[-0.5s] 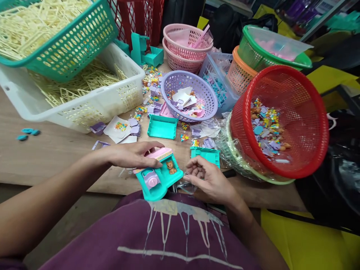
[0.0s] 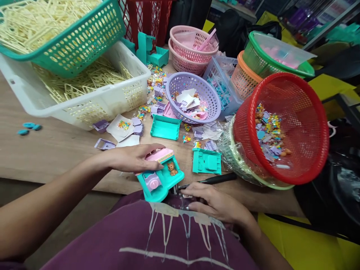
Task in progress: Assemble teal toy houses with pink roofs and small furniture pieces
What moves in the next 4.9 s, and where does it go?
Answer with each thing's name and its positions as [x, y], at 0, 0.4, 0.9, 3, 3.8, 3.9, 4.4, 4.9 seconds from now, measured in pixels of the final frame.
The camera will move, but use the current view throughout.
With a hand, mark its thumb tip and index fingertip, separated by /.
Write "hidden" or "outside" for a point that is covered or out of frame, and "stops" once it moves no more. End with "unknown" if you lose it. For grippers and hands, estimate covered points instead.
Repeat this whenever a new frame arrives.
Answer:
teal toy house with pink roof: [160, 175] [160, 174] [160, 174] [164, 179] [152, 179] [147, 179] outside outside
left hand: [163, 168]/[165, 153] [163, 168]/[166, 152] [164, 168]/[167, 153] [170, 185]/[177, 153] [145, 199]/[149, 158] [139, 199]/[143, 157] outside outside
right hand: [189, 206]/[179, 195] [191, 188]/[188, 197] [184, 184]/[182, 187] [174, 183]/[172, 142] [152, 181]/[144, 151] [145, 182]/[135, 151] outside outside

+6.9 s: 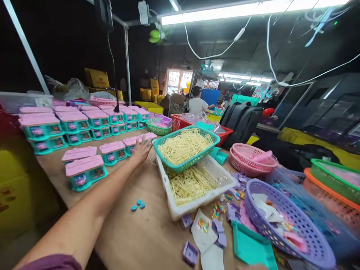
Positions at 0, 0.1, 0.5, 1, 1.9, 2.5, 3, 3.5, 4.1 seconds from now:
teal tray-shaped house back shell: [253, 246] [253, 246] [253, 246] [253, 246] [255, 251] [261, 258] [254, 245] [253, 249] [274, 269]

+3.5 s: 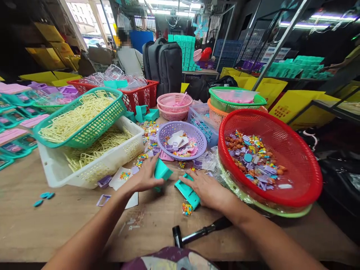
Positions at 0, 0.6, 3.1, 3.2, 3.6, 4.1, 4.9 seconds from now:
teal tray-shaped house back shell: [162, 173] [154, 180] [168, 186] [166, 186] [167, 186] [169, 189] [177, 174]
teal molded house front section: [187, 191] [198, 177] [193, 179] [192, 180] [187, 179] [186, 182] [182, 190]
left hand: [163, 179]/[161, 153] [148, 194]/[157, 160] [175, 206]/[166, 157] [174, 206]/[167, 157] [164, 188]/[167, 157] [165, 184]/[167, 160] [183, 200]/[173, 170]
right hand: [201, 198]/[181, 177] [188, 200]/[191, 157] [193, 207]/[193, 169] [190, 207]/[192, 170] [188, 200]/[185, 168] [186, 196]/[184, 169] [188, 181]/[183, 158]

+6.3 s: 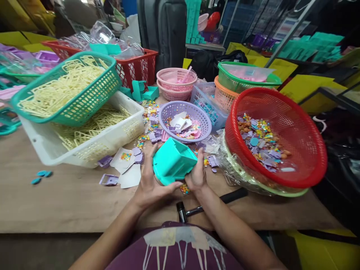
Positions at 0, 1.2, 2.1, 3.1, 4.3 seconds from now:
teal tray-shaped house back shell: [168, 159] [170, 161] [176, 167] [174, 169] [180, 170]
teal molded house front section: [180, 161] [177, 171] [182, 176] [184, 175] [191, 176]
left hand: [180, 183]/[155, 142] [170, 159]/[176, 148] [181, 171]/[183, 152] [176, 173]/[182, 152] [183, 169]/[184, 153]
right hand: [204, 149]/[184, 145] [171, 179]/[176, 155] [186, 191]/[182, 172] [180, 186]/[190, 160] [194, 188]/[197, 158]

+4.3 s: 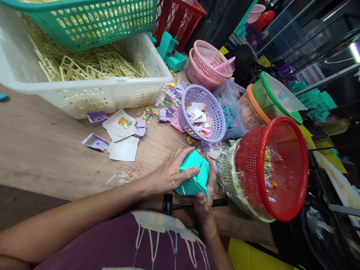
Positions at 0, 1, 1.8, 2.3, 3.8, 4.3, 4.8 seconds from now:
teal tray-shaped house back shell: [189, 167] [189, 173] [190, 173] [189, 173] [172, 165] [185, 171] [193, 168]
teal molded house front section: [200, 178] [204, 179] [205, 178] [203, 178] [196, 149] [193, 168] [199, 166]
left hand: [199, 170]/[197, 150] [195, 180]/[196, 158] [198, 189]/[197, 161] [198, 189]/[197, 162] [177, 171]/[173, 150] [188, 189]/[197, 150] [190, 173]/[199, 151]
right hand: [201, 192]/[211, 161] [207, 192]/[207, 165] [209, 196]/[207, 167] [205, 195]/[205, 168] [163, 175]/[170, 152] [190, 168]/[186, 148] [209, 166]/[193, 150]

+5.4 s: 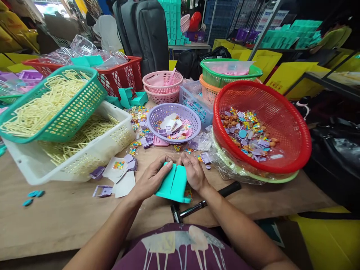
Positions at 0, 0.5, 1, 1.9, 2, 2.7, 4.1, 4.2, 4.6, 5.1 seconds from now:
teal tray-shaped house back shell: [167, 182] [174, 185] [173, 188] [167, 179] [168, 180] [155, 166] [164, 164] [164, 163] [165, 161] [165, 191]
teal molded house front section: [179, 184] [186, 185] [185, 187] [173, 174] [174, 174] [162, 173] [167, 154] [168, 154] [167, 151] [166, 180]
small black-handled hammer: [201, 205] [201, 205] [201, 205] [201, 205] [201, 205] [201, 205] [209, 168] [209, 167] [213, 164] [202, 175]
left hand: [172, 163]/[173, 168] [176, 164]/[171, 174] [177, 166]/[173, 177] [170, 188]/[164, 175] [171, 185]/[164, 174] [164, 193]/[149, 158] [160, 173]/[165, 145] [159, 171]/[167, 142] [166, 176]/[162, 149] [161, 209]/[170, 206]
right hand: [183, 153]/[181, 168] [191, 152]/[189, 170] [188, 154]/[189, 172] [160, 188]/[155, 168] [161, 182]/[157, 167] [169, 173]/[163, 154] [224, 182]/[218, 179] [224, 182]/[218, 179] [228, 181]/[222, 178] [216, 187]/[212, 183]

